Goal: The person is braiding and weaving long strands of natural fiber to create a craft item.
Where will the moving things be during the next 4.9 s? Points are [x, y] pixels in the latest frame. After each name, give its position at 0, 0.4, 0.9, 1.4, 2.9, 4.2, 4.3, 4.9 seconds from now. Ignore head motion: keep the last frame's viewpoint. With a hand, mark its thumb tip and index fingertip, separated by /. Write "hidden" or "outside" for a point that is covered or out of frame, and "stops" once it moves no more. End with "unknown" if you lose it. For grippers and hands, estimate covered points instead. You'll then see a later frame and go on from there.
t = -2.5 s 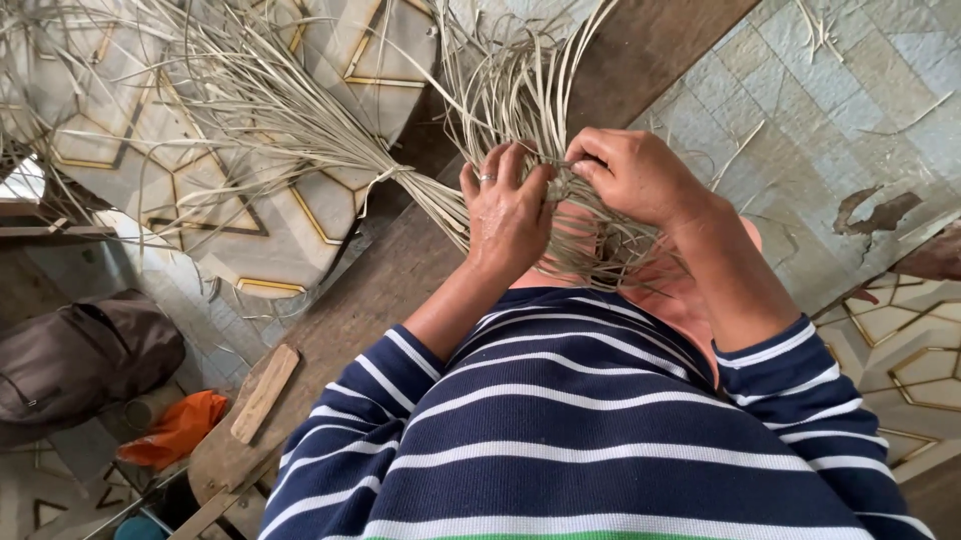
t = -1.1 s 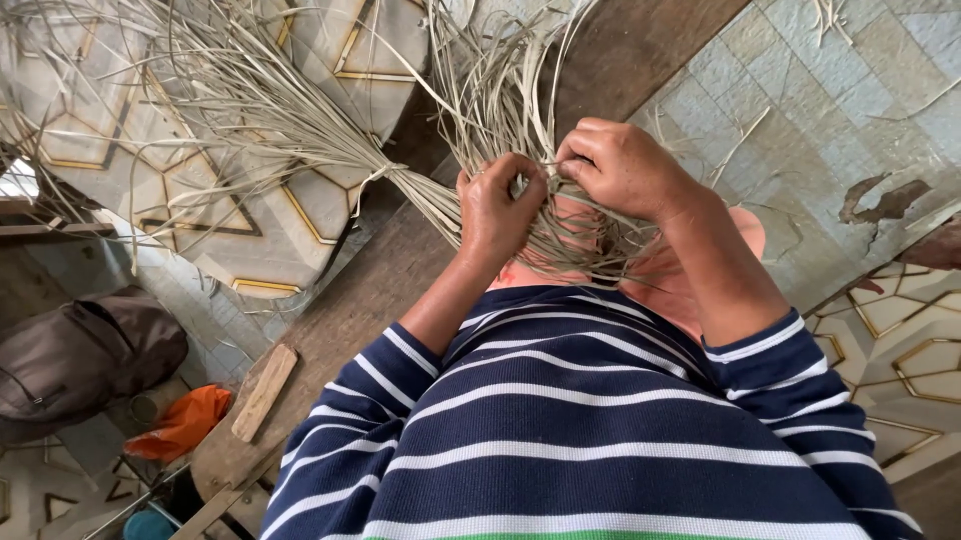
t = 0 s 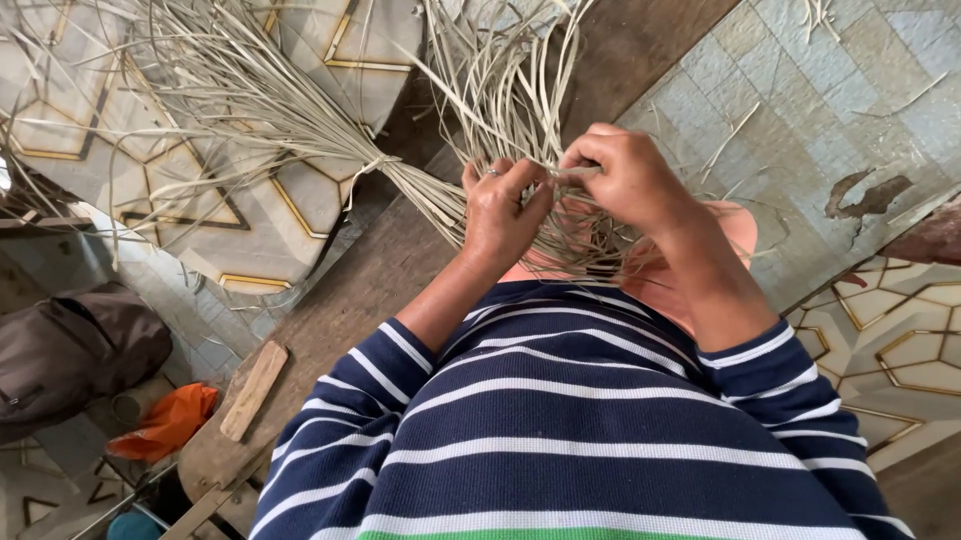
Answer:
partly woven bunch of pale fiber strands: [550, 171] [555, 169] [554, 174] [557, 171] [570, 167] [542, 175] stops
left hand: [553, 186]/[542, 185] [555, 185]/[543, 180] [556, 194]/[541, 170] [551, 194]/[539, 166] [575, 163]/[577, 155] [526, 194]/[518, 185] stops
right hand: [561, 178]/[563, 175] [591, 207]/[593, 213] [553, 224]/[556, 210] [583, 194]/[579, 181] [596, 178]/[602, 179] [556, 220]/[553, 226] [566, 203]/[561, 201] [545, 198]/[546, 180]

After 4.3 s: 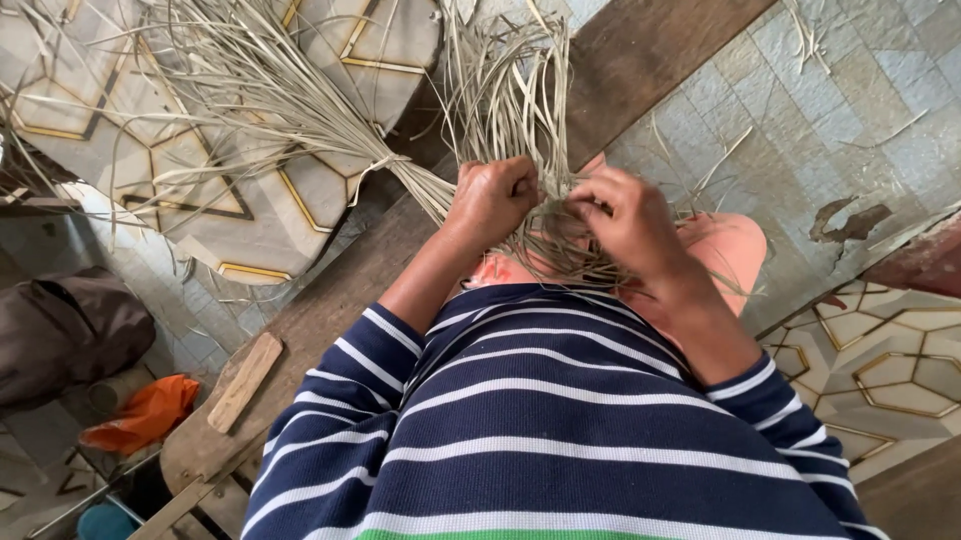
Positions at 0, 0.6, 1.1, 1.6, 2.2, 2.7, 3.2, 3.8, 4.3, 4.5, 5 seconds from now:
partly woven bunch of pale fiber strands: [551, 186] [549, 181] [537, 184] [537, 187] [526, 195] stops
left hand: [531, 199]/[524, 191] [531, 200]/[527, 189] [517, 186]/[520, 168] [524, 203]/[515, 204] [503, 217]/[498, 211] [524, 215]/[505, 220] [527, 216]/[504, 215] [529, 215]/[506, 188] [519, 211]/[517, 200] stops
right hand: [572, 208]/[567, 206] [550, 203]/[552, 186] [540, 197]/[548, 193] [545, 198]/[552, 193] [541, 201]/[548, 194] [549, 205]/[555, 198] [545, 219]/[531, 172] [533, 210]/[534, 184] [534, 192]/[538, 192] [525, 209]/[533, 196] [515, 199]/[536, 199]

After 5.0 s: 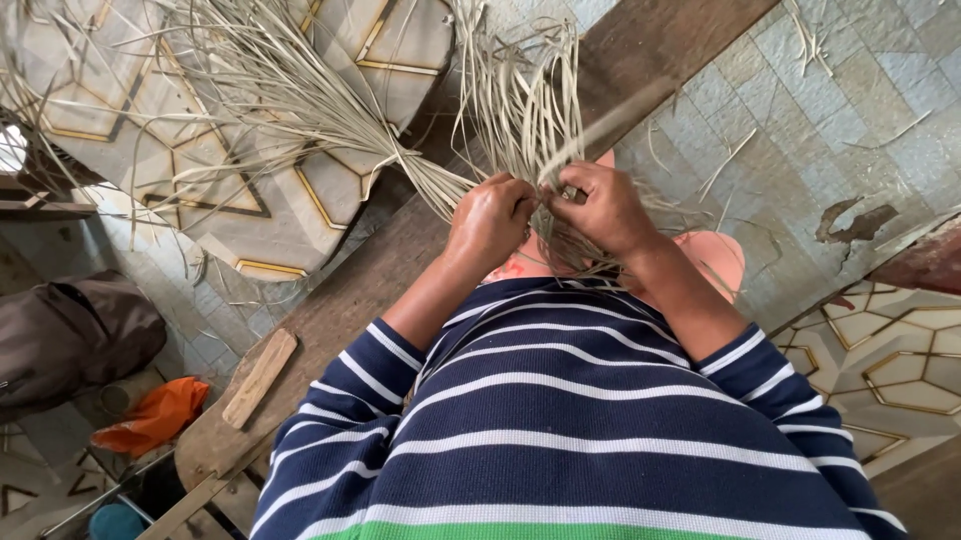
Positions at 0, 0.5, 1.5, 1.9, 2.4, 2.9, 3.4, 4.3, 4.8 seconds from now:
partly woven bunch of pale fiber strands: [544, 189] [545, 187] [565, 182] [569, 186] [573, 195] [560, 195] [569, 197] [566, 196] [567, 207]
left hand: [533, 204]/[530, 203] [538, 208]/[535, 204] [555, 206]/[553, 203] [565, 218]/[564, 207] [563, 215]/[567, 218] [547, 211]/[547, 201] [551, 219]/[554, 208] [554, 229]/[558, 215] [550, 229]/[559, 218]
right hand: [528, 195]/[549, 195] [540, 189]/[557, 202] [553, 186]/[560, 185] [552, 188]/[559, 186] [584, 221]/[590, 209] [569, 204]/[573, 197] [600, 202]/[589, 196] [559, 216]/[559, 210] [566, 217]/[563, 211]

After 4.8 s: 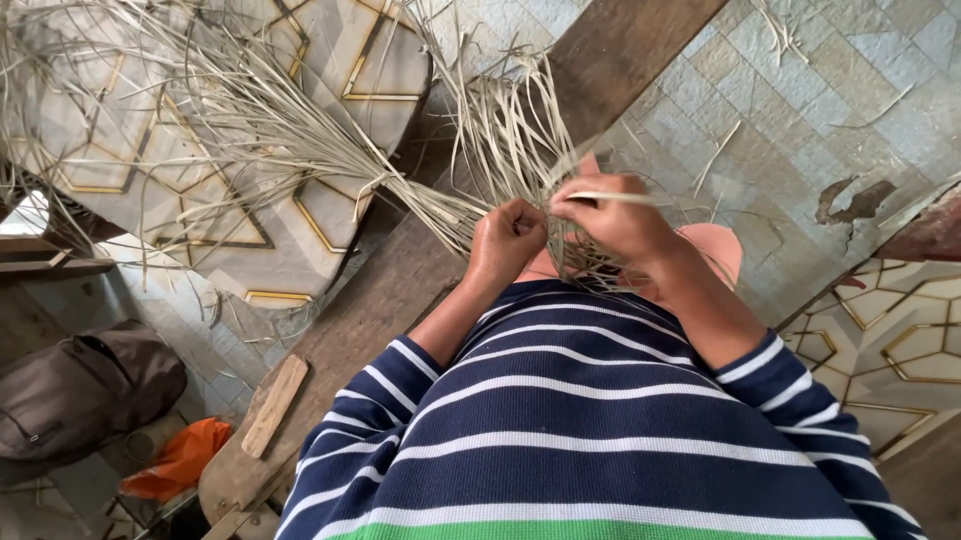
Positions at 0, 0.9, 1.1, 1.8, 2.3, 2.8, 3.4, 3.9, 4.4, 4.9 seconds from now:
left hand: [539, 228]/[546, 217] [545, 224]/[550, 211] [550, 225]/[550, 215] [550, 221]/[552, 211] [544, 215]/[546, 213] [542, 218]/[547, 217] [552, 243]/[539, 231] [550, 232]/[541, 228] stops
right hand: [549, 213]/[546, 207] [568, 239]/[562, 234] [572, 240]/[582, 248] [565, 226]/[565, 223] [566, 235]/[565, 239] [567, 194]/[562, 195] [551, 187]/[545, 185] [566, 196]/[557, 184] [547, 215]/[546, 205] [565, 262]/[571, 249]

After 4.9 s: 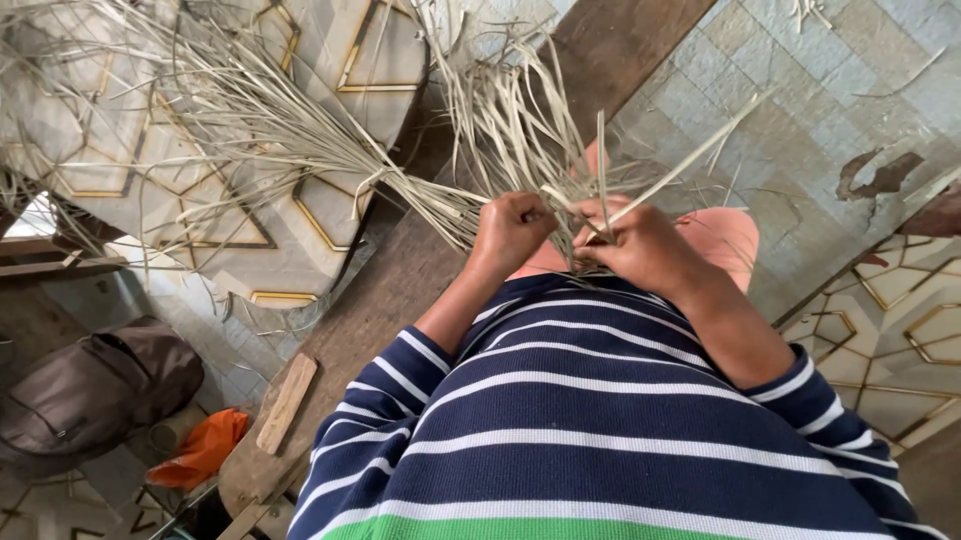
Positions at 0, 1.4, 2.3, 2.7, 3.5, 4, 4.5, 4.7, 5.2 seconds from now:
right hand: [572, 259]/[577, 245] [572, 232]/[581, 234] [580, 213]/[578, 186] [569, 212]/[569, 204] [570, 254]/[575, 245] [590, 240]/[599, 226] [566, 239]/[569, 230] [566, 239]/[569, 238] [572, 238]/[575, 227]

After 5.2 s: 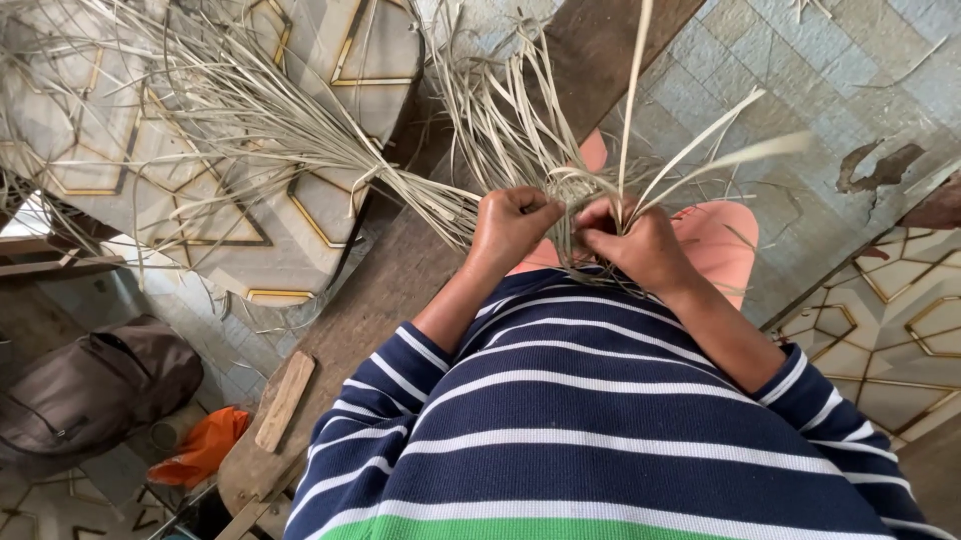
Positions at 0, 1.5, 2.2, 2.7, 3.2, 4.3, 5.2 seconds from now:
partly woven bunch of pale fiber strands: [568, 198] [563, 191] [560, 199] [547, 192] [546, 194] [543, 197] [557, 203]
left hand: [557, 204]/[552, 226] [557, 208]/[545, 213] [556, 234]/[544, 225] stops
right hand: [569, 232]/[572, 221] [571, 221]/[570, 212] [572, 198]/[573, 182] [550, 200]/[557, 195] [555, 195]/[562, 194] [539, 218]/[548, 205] [556, 246]/[563, 230]

